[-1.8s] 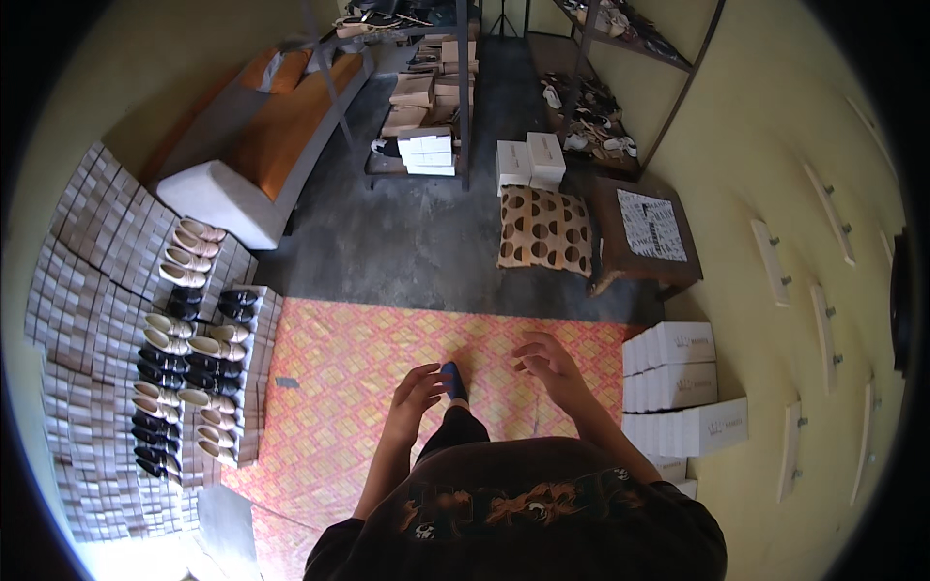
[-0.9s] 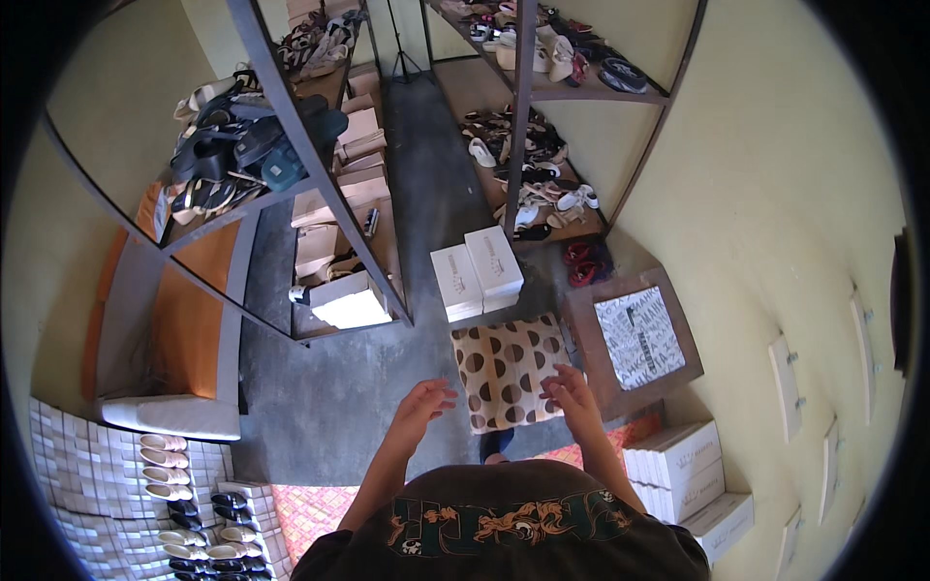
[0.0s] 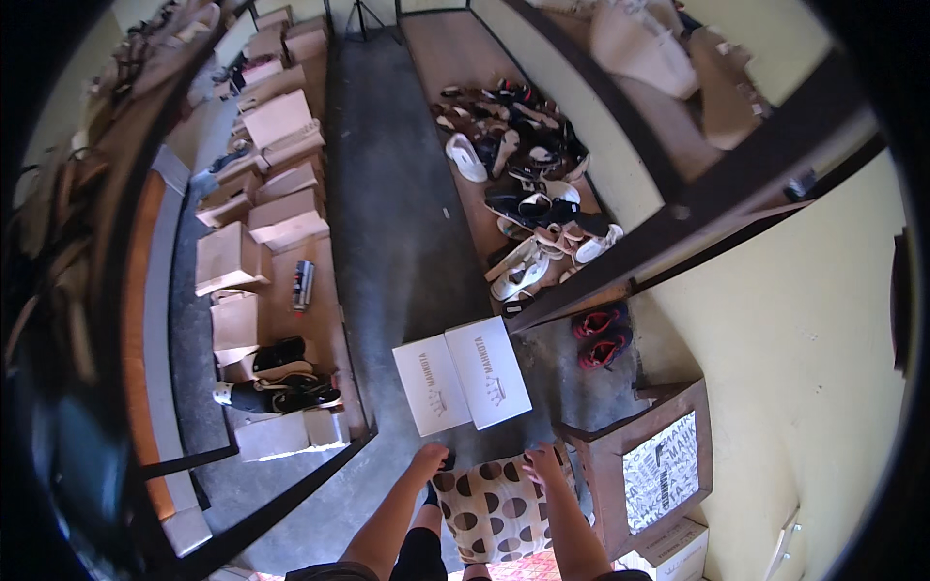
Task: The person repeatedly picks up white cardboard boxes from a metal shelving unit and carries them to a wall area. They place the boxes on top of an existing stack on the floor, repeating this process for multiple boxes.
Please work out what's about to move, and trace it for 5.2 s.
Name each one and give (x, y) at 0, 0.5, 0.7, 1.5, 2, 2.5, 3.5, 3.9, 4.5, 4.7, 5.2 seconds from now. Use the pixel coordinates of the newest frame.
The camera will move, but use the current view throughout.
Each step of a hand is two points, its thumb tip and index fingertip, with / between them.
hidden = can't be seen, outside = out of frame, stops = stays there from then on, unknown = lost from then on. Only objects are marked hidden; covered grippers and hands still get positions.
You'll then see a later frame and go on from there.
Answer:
white MAHKOTA shoe box: (488, 370) (488, 372) (484, 370) (509, 435) (542, 577) outside hidden hidden hidden hidden hidden
left hand: (450, 449)/(449, 448) (477, 419)/(460, 415) (479, 412)/(464, 407) (489, 494)/(476, 470) outside/(476, 569) outside outside unknown
right hand: (528, 450)/(537, 443) (529, 396)/(529, 406) (525, 395)/(526, 402) (550, 478)/(550, 471) outside/(576, 575) outside unknown

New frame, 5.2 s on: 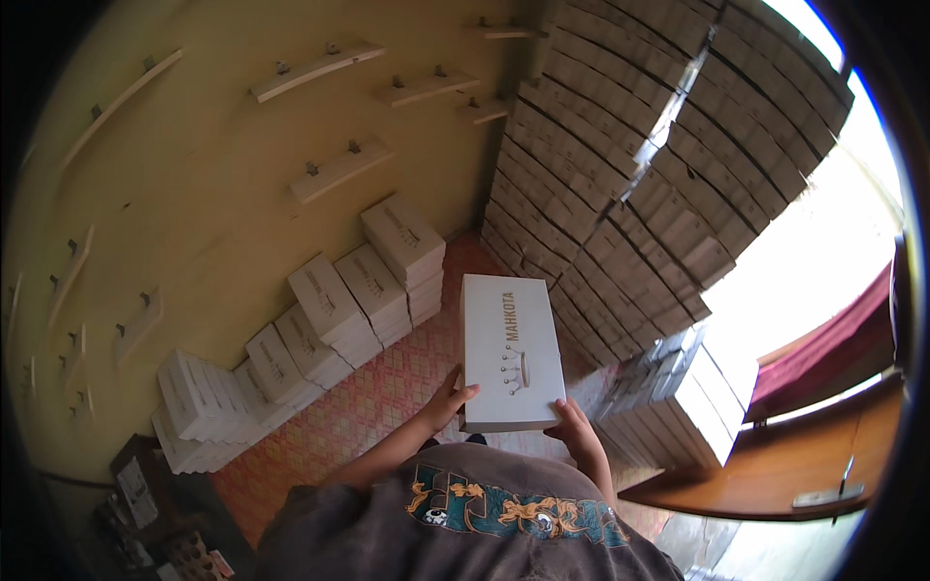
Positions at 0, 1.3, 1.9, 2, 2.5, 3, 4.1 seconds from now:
white MAHKOTA shoe box: (511, 350) (400, 216) (400, 222) (398, 220) (385, 194) (385, 194) hidden
left hand: (474, 392)/(465, 364) (398, 253)/(386, 260) (399, 255)/(387, 267) (397, 257)/(381, 274) (354, 297)/(331, 323) (356, 462)/(346, 477) outside
right hand: (559, 403)/(545, 404) (438, 243)/(437, 245) (441, 251)/(433, 251) (438, 246)/(426, 240) (375, 247)/(351, 247) (317, 403)/(289, 414) outside

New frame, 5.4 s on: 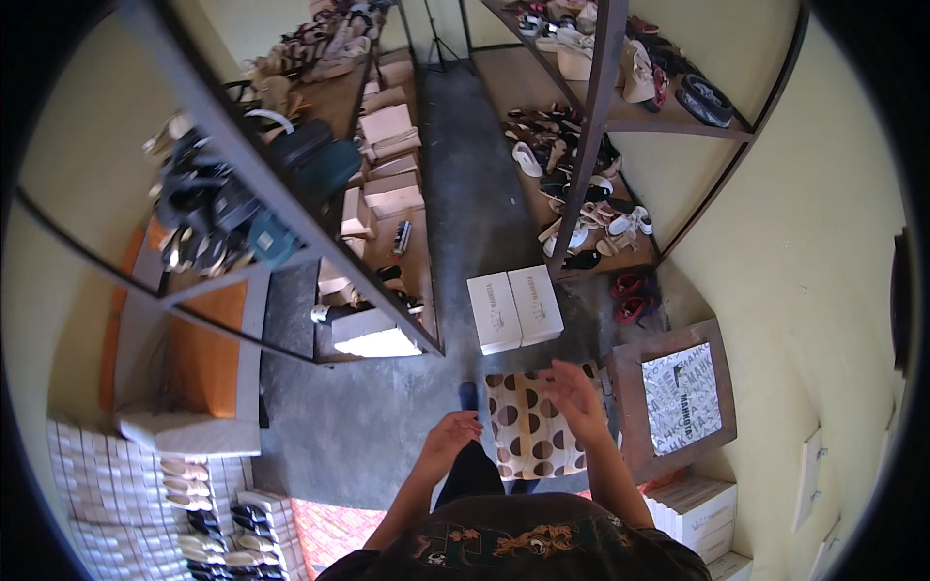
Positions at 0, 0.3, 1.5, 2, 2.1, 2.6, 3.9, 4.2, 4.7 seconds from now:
white MAHKOTA shoe box: (493, 308) (493, 308) (489, 322) (485, 317) (488, 317) (554, 400) outside outside hidden
left hand: (471, 434)/(475, 416) (473, 352)/(472, 340) (475, 333)/(464, 340) (467, 335)/(460, 338) (471, 339)/(464, 340) (512, 415)/(506, 407) outside outside outside
right hand: (553, 398)/(557, 364) (544, 342)/(550, 328) (512, 328)/(516, 322) (509, 327)/(514, 318) (516, 330)/(521, 320) (587, 423)/(583, 407) outside unknown

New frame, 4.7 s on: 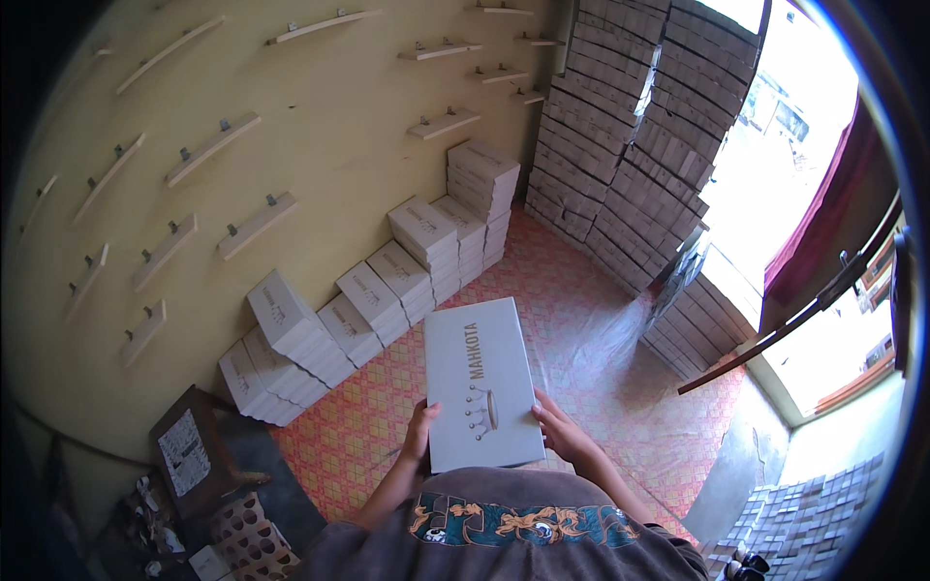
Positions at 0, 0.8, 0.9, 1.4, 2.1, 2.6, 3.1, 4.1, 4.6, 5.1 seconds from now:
white MAHKOTA shoe box: (481, 385) (495, 208) (503, 196) (489, 194) (466, 210) (458, 210) (450, 201) (450, 201) (450, 201) hidden
left hand: (435, 408)/(450, 398) (467, 228)/(467, 236) (480, 211)/(475, 218) (476, 224)/(470, 231) (470, 249)/(468, 259) (465, 245)/(466, 250) (463, 239)/(465, 242) (456, 327)/(444, 335) (439, 430)/(425, 434) (358, 562)/(354, 557)
right hand: (536, 408)/(530, 391) (550, 235)/(536, 250) (544, 221)/(536, 237) (521, 210)/(520, 221) (492, 223)/(501, 234) (487, 235)/(492, 239) (483, 226)/(482, 232) (416, 265)/(411, 276) (351, 348)/(348, 357) (232, 479)/(234, 484)

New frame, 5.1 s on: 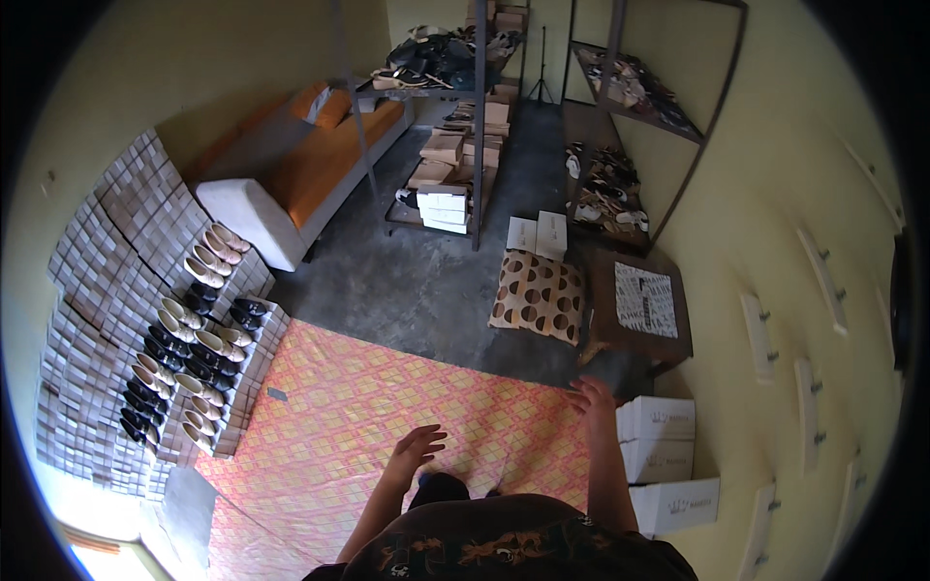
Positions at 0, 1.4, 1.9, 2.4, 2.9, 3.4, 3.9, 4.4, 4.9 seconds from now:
white MAHKOTA shoe box: (551, 231) (551, 231) (551, 231) (552, 244) (546, 239) (540, 199) (558, 151) (570, 145) (554, 160)
left hand: (428, 435)/(438, 429) (521, 184)/(523, 191) (525, 223)/(523, 231) (540, 246)/(532, 249) (536, 243)/(528, 245) (527, 204)/(521, 205) (543, 150)/(538, 153) (547, 139)/(545, 146) (527, 152)/(530, 160)
right hand: (588, 387)/(583, 380) (590, 198)/(589, 200) (566, 237)/(568, 242) (561, 256)/(568, 264) (554, 246)/(558, 254) (548, 207)/(554, 213) (573, 164)/(584, 167) (582, 154)/(601, 161) (550, 170)/(582, 175)

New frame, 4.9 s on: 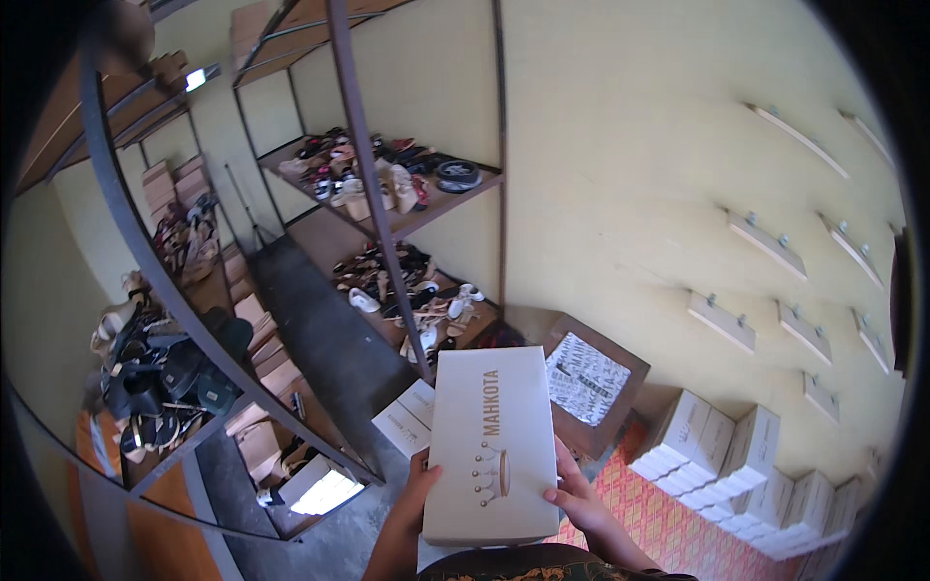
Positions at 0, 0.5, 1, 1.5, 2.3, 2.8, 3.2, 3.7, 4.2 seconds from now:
white MAHKOTA shoe box: (491, 444) (645, 517) outside hidden hidden hidden hidden (837, 515) (837, 506)
left hand: (441, 464)/(434, 450) (586, 524)/(581, 498) outside/(758, 565) (815, 542)/(808, 537) unknown
right hand: (545, 494)/(556, 436) (658, 577)/(680, 526) unknown

